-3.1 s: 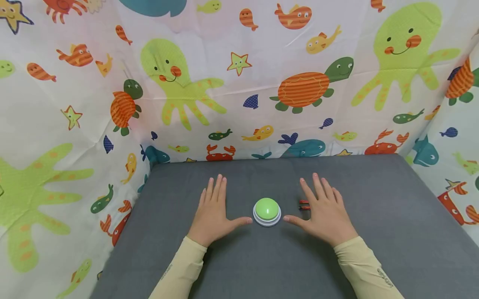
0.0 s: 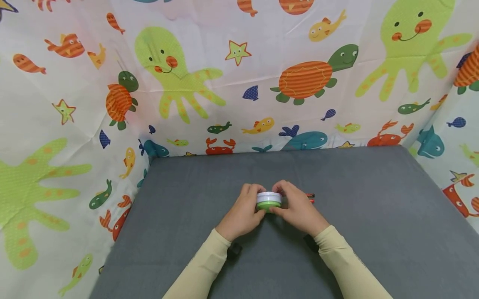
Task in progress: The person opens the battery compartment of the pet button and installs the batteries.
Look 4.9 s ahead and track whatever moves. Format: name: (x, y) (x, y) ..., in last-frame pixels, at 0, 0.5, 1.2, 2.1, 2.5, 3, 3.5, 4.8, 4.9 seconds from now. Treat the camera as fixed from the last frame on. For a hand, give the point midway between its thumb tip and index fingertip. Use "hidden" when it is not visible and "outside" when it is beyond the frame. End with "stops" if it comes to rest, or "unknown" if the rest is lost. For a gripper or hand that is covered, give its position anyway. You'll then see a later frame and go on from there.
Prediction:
white battery cover: hidden hidden (271, 213) (269, 212) (269, 212) (276, 207) (327, 216) (323, 216) (323, 216)
red and black battery: (310, 195) (310, 195) (310, 195) (310, 195) (310, 195) (310, 195) (310, 195) (277, 208) (275, 209)
left hand: (268, 200) (270, 213) (272, 213) stops
right hand: (272, 201) (277, 212) (272, 212) (270, 213) (274, 215) (281, 212) (325, 218) (278, 208) (276, 209)

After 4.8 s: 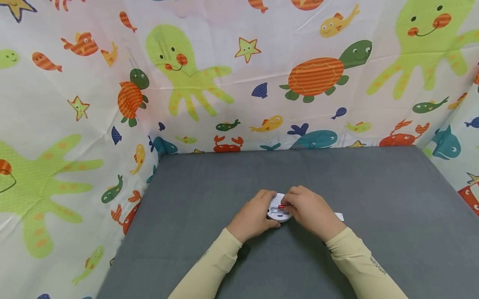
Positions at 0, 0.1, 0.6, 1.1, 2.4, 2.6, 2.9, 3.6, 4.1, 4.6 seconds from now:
red and black battery: (318, 201) (318, 201) (318, 201) hidden (315, 200) (315, 200) (313, 199) (275, 209) (275, 210) hidden
right hand: (285, 207) (284, 208) (279, 209) (286, 203) (317, 194) (315, 198) (312, 199) (277, 208) (276, 210) (277, 198)

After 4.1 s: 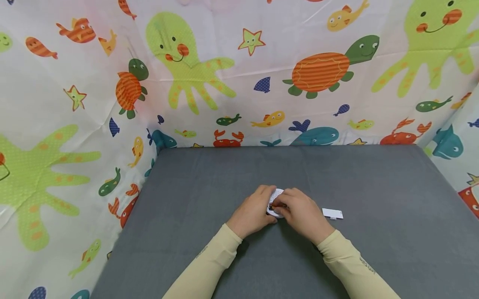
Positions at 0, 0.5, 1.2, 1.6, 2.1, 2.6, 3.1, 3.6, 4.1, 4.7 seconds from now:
white battery cover: (332, 213) (332, 213) (332, 213) (332, 213) (332, 213) (328, 213) (285, 203) (277, 205) stops
right hand: (276, 207) (278, 195) (280, 197) (296, 195) (338, 219) (328, 216) (288, 208) (281, 209) (283, 205) (284, 205)

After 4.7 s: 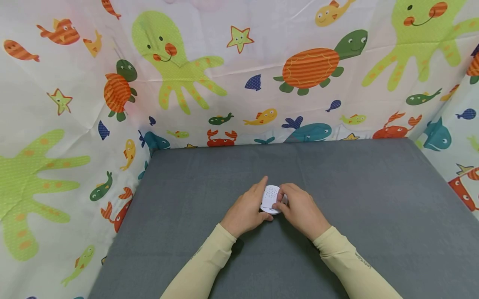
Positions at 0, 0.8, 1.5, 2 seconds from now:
right hand: (278, 203) (283, 199) (285, 195) (280, 197)

